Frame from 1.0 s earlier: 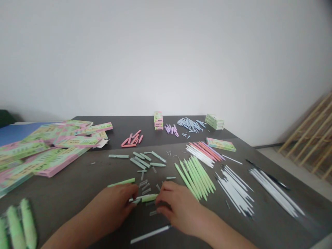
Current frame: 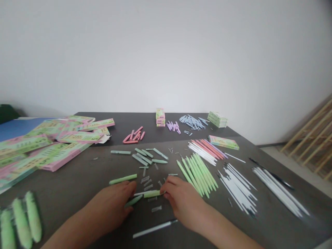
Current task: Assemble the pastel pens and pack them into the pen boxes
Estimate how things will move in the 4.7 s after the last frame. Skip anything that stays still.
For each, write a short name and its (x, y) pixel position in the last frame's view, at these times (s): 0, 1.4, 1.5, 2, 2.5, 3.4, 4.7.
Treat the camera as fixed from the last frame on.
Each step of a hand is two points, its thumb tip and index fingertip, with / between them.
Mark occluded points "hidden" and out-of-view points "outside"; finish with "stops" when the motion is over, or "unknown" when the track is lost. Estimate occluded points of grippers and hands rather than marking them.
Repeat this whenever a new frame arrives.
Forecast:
left hand: (125, 209)/(133, 204) (106, 154)/(105, 156) (109, 155)/(108, 158) (162, 203)/(162, 212) (162, 207)/(156, 213) (137, 171)/(134, 176) (149, 183)/(145, 199)
right hand: (167, 193)/(161, 197) (158, 211)/(157, 213) (160, 202)/(158, 206) (160, 214)/(156, 204) (161, 205)/(151, 202) (149, 169)/(146, 170) (159, 179)/(157, 178)

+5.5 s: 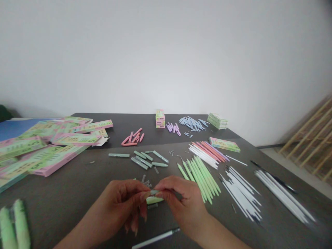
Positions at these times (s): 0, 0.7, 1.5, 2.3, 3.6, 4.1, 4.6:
small mint-green pen part: (154, 192) (162, 175) (168, 182) (173, 175) (161, 189) (160, 191) (160, 192)
left hand: (157, 193)/(152, 204) (144, 190)/(143, 195) (141, 194)/(142, 197) (150, 207)/(157, 213) (156, 196)/(155, 201) unknown
right hand: (160, 190)/(153, 195) (168, 174)/(166, 180) (174, 181)/(171, 183) (180, 175)/(175, 175) (168, 185)/(161, 191) (165, 188)/(158, 193) (162, 184)/(165, 196)

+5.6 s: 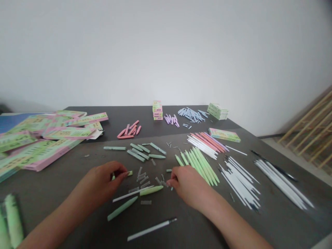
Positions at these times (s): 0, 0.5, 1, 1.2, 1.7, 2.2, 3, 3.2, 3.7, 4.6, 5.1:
small mint-green pen part: hidden hidden hidden (164, 183) (153, 184) (154, 185) (152, 188) (160, 167) (143, 172) stops
small mint-green pen part: (146, 144) (146, 144) (146, 144) (146, 144) (146, 144) (146, 144) (146, 144) (146, 144) (146, 144) (142, 140) (144, 167)
left hand: (128, 174)/(126, 178) (127, 178)/(127, 183) (152, 189)/(145, 209) (153, 180)/(147, 197) (149, 181)/(149, 195) (153, 186)/(156, 194) (153, 189)/(149, 203) (140, 173)/(135, 185) (122, 160)/(121, 167) (125, 161)/(125, 168) (141, 175)/(142, 183)
right hand: (171, 182)/(172, 185) (170, 185)/(170, 186) (152, 193)/(151, 198) (160, 175)/(159, 184) (158, 181)/(153, 187) (159, 182)/(152, 187) (155, 179)/(161, 195) (164, 166)/(164, 174) (147, 170)/(145, 170) (140, 139)/(141, 138) (146, 164)/(144, 163)

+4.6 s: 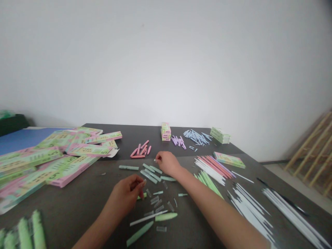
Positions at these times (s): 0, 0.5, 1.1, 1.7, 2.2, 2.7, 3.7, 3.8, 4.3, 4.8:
small mint-green pen part: (156, 160) (168, 187) (167, 190) (166, 196) (167, 197) (169, 189) hidden hidden hidden hidden
left hand: (147, 181)/(145, 188) (170, 194)/(165, 203) (167, 192)/(163, 200) (166, 201)/(164, 208) (166, 202)/(165, 209) (160, 196)/(158, 201) (143, 207)/(142, 213) (143, 207)/(142, 213) (143, 210)/(144, 212) (138, 201)/(139, 205)
right hand: (155, 160)/(155, 159) (172, 184)/(168, 183) (175, 188)/(169, 188) (172, 194)/(168, 196) (171, 195)/(169, 201) (177, 184)/(179, 195) (184, 180)/(181, 181) (180, 183)/(178, 183) (171, 188)/(165, 183) (163, 193)/(160, 191)

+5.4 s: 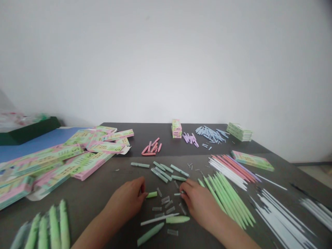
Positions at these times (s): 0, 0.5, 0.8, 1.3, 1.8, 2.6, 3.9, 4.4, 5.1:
small mint-green pen part: (177, 194) (177, 194) (177, 194) (177, 194) (177, 194) (184, 194) (182, 200) stops
small mint-green pen part: (197, 196) (197, 196) (197, 196) (197, 196) hidden hidden (195, 196) (192, 182) (180, 192)
left hand: (144, 194)/(144, 195) (143, 191)/(142, 196) (142, 190)/(140, 195) (147, 190)/(149, 194) (152, 201)/(155, 204) (155, 201)/(156, 205) stops
right hand: (186, 193)/(182, 195) (184, 194)/(180, 194) (185, 195)/(182, 196) (194, 184)/(186, 181) (184, 192)/(178, 192) (186, 194)/(183, 193) (199, 199)/(191, 193) (197, 187)/(186, 182) (184, 189)/(181, 192)

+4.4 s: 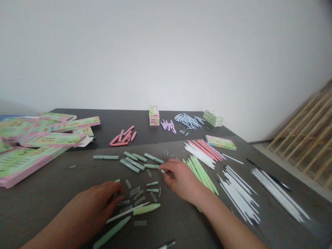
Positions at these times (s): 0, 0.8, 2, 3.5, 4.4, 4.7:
green pen barrel: (113, 232) (113, 232) (123, 223) (115, 200) (101, 197) (100, 193)
small mint-green pen part: (163, 171) (151, 182) stops
left hand: (119, 197)/(119, 204) (118, 196)/(118, 203) (118, 223)/(113, 227) (121, 200)/(124, 191) (117, 186)/(114, 174) (119, 182)/(115, 181)
right hand: (168, 175)/(157, 171) (156, 178)/(153, 182) (169, 184)/(166, 188) (176, 184)/(174, 185) (169, 172)/(166, 176) (159, 171)/(158, 172)

